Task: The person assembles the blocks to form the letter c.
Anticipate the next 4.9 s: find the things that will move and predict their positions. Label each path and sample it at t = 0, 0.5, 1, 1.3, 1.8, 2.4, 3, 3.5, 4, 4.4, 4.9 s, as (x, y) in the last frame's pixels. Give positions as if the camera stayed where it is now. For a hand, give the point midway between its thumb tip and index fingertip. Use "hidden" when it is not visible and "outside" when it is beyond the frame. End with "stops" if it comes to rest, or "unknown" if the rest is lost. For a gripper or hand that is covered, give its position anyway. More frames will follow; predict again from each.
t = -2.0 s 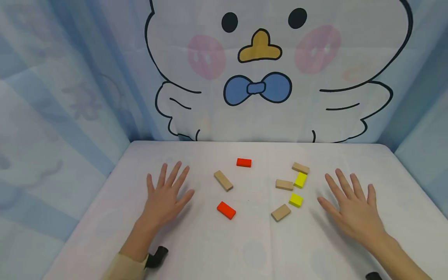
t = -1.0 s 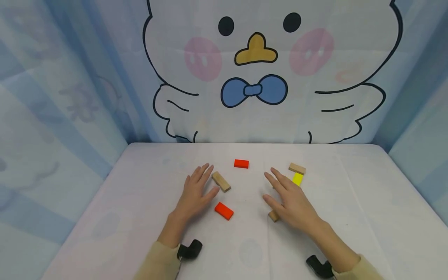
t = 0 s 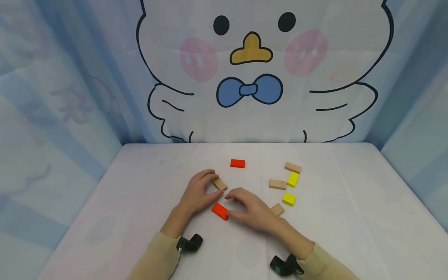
red block: (221, 212) (221, 210) (226, 208) (228, 207) (229, 207) (229, 205) stops

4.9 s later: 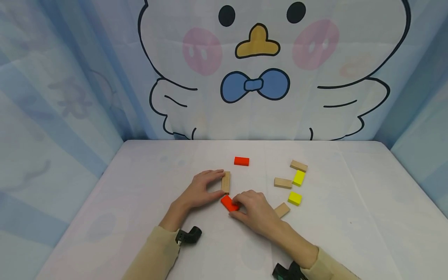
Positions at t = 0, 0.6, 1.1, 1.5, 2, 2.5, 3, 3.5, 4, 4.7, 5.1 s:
plain wooden block: (281, 211) (281, 211) (281, 211) (281, 211) (281, 211) (280, 212) (277, 213) (264, 215) (253, 215) stops
right hand: (232, 208) (233, 205) (243, 198) (258, 201) (273, 208) (281, 211) (279, 214) (265, 217) (254, 217) stops

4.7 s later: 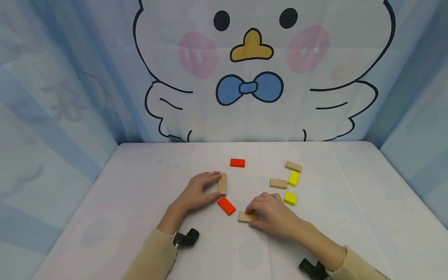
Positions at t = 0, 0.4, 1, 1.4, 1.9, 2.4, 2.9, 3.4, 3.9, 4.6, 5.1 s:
plain wooden block: (279, 184) (279, 184) (279, 184) (279, 184) (278, 183) (277, 184) (273, 195) (271, 207) (272, 215) stops
right hand: (248, 219) (249, 218) (262, 204) (280, 188) (280, 185) (277, 185) (273, 195) (271, 208) (272, 215) stops

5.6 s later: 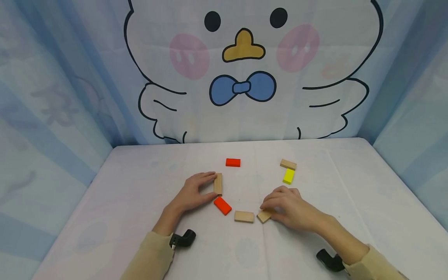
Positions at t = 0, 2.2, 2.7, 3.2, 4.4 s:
right hand: (267, 213) (279, 203) stops

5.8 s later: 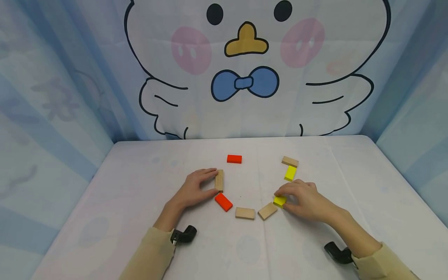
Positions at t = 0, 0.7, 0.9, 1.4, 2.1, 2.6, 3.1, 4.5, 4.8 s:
long yellow block: (290, 173) (290, 173) (290, 173) (290, 173) (289, 175) (283, 174) (275, 171) (251, 159) hidden
right hand: (280, 201) (282, 197) (283, 193) (291, 177) (290, 175) (284, 176) (276, 171) (249, 158) (243, 157)

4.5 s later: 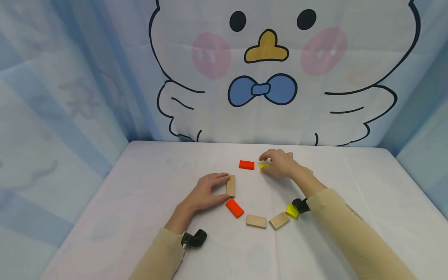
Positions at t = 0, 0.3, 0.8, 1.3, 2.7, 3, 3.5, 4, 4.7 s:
long yellow block: (265, 166) hidden hidden hidden hidden hidden (266, 168) (267, 168) (280, 176)
red block: (246, 165) (246, 165) (246, 165) (241, 167) stops
right hand: (262, 164) (256, 163) (249, 165) (243, 167) (241, 166) (242, 163) (259, 158) (266, 168) (279, 176)

